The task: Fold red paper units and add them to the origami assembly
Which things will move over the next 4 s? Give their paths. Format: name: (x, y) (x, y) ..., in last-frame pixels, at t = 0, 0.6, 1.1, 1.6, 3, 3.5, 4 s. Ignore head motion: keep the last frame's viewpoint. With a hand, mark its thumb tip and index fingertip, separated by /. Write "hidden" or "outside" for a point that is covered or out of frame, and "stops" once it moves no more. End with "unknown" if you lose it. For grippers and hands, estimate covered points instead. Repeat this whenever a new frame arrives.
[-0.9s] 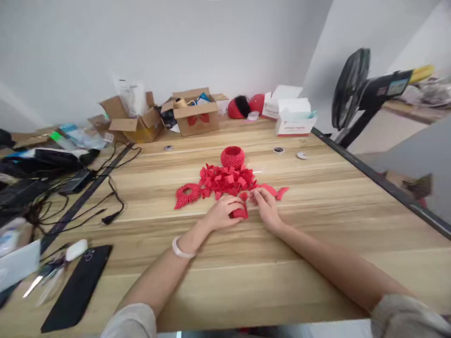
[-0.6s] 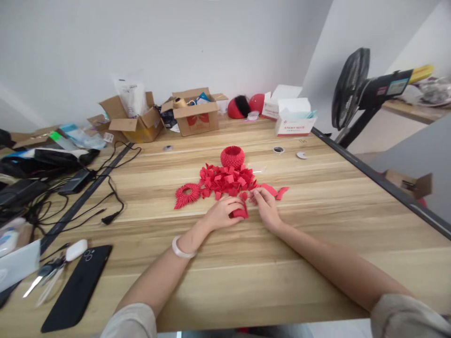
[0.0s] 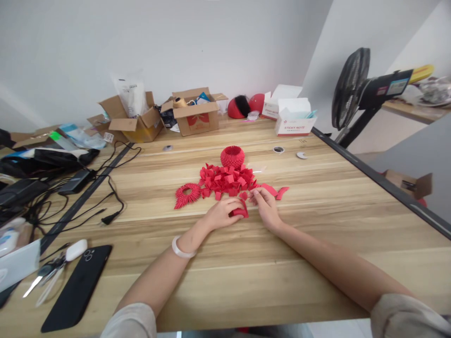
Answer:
red paper sheet: (239, 208) (232, 198) (235, 200) (236, 198) (235, 198) (237, 199) (238, 202)
left hand: (243, 216)/(245, 213) (236, 200)/(237, 197) (239, 202)/(239, 198) (238, 201)/(237, 195) (235, 198)/(228, 192) (238, 201)/(238, 200) (239, 203)/(236, 201)
right hand: (255, 190)/(251, 194) (253, 191)/(251, 195) (241, 204)/(239, 200) (240, 205)/(239, 200) (242, 202)/(241, 205) (239, 206)/(242, 208) (239, 205)/(242, 206)

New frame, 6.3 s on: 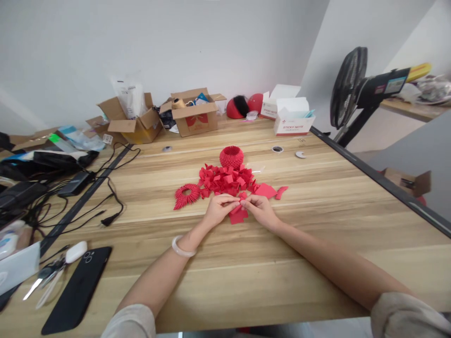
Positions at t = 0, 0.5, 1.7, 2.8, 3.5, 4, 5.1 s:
right hand: (241, 202)/(244, 209) (246, 196)/(249, 205) (239, 204)/(244, 211) (241, 203)/(242, 204) (240, 207)/(238, 203) (239, 208)/(239, 204) (241, 205)/(240, 199)

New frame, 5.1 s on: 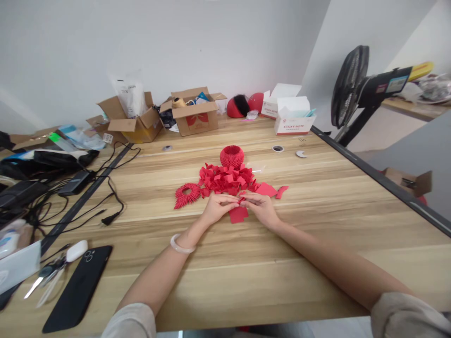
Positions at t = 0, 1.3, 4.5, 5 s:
right hand: (241, 205)/(240, 198) (240, 204)/(238, 200) (250, 199)/(247, 190) (238, 212)/(232, 204)

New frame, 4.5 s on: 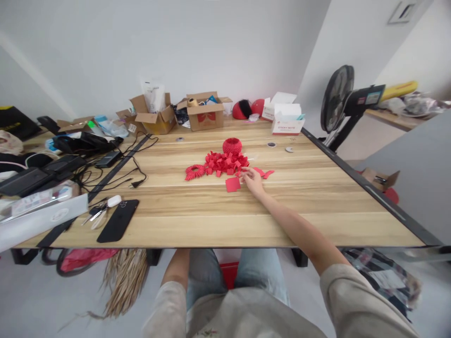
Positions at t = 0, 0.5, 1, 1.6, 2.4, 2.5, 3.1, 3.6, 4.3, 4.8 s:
red paper sheet: (233, 184) (231, 185) (231, 187) (230, 185) (232, 176) (231, 174) (231, 172) (225, 169) stops
right hand: (242, 173)/(241, 168) (232, 183)/(229, 178) (228, 193)/(226, 183) (228, 189)/(225, 183) (233, 178)/(236, 179) (232, 178)/(236, 180) (236, 174)/(234, 177) (228, 171)/(228, 172) (225, 173)/(225, 169) (228, 171)/(227, 169)

